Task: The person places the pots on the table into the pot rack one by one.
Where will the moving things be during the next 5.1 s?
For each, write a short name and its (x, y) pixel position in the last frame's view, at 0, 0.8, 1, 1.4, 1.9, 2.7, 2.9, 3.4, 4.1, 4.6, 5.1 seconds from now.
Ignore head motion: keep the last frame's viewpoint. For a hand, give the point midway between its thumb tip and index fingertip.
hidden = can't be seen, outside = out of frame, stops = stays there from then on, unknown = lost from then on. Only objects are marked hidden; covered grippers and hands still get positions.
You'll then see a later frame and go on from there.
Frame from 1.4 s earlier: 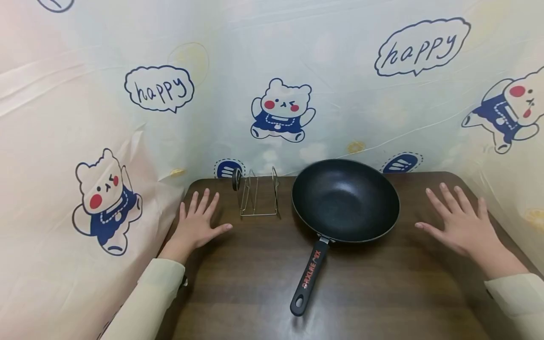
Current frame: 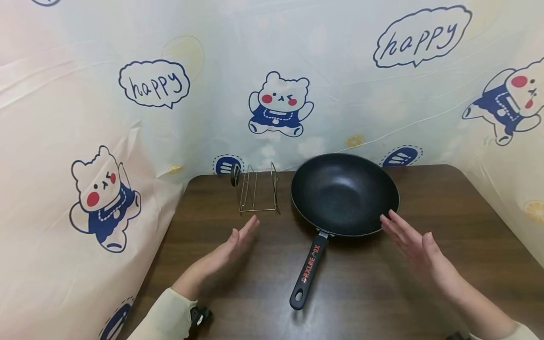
left hand: (237, 222) (256, 241) (263, 246) (276, 257) (288, 269) (303, 278) (304, 278) (306, 278) (305, 275) (308, 278) (311, 286)
right hand: (402, 222) (361, 234) (354, 238) (341, 240) (330, 239) (313, 236) (310, 236) (307, 237) (307, 235) stops

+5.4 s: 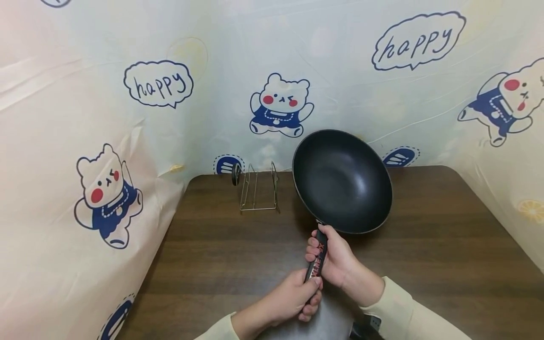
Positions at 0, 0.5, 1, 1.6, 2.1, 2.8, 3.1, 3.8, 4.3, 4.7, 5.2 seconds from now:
black wok with long handle: (342, 183) (336, 176) (324, 174) (310, 163) (298, 140) (271, 119) (257, 123) (256, 140) (261, 145) (268, 149) (269, 153)
left hand: (314, 286) (313, 292) (311, 289) (303, 278) (292, 264) (276, 253) (269, 256) (271, 262) (274, 261) stops
right hand: (309, 230) (305, 231) (302, 233) (294, 230) (284, 217) (265, 207) (256, 211) (256, 218) (260, 218) (265, 219) (265, 220)

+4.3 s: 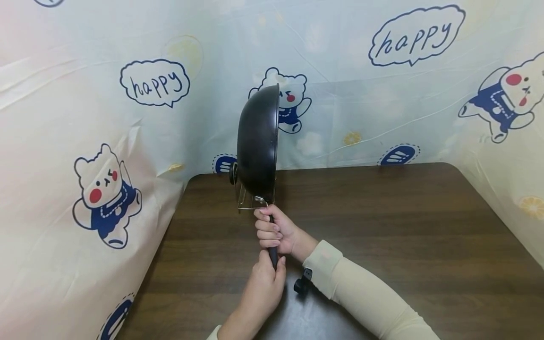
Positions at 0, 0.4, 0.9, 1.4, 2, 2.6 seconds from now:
black wok with long handle: (258, 144) (265, 148) (266, 152) (270, 155) stops
right hand: (257, 218) (263, 218) (263, 219) (262, 220) (260, 219) (269, 218)

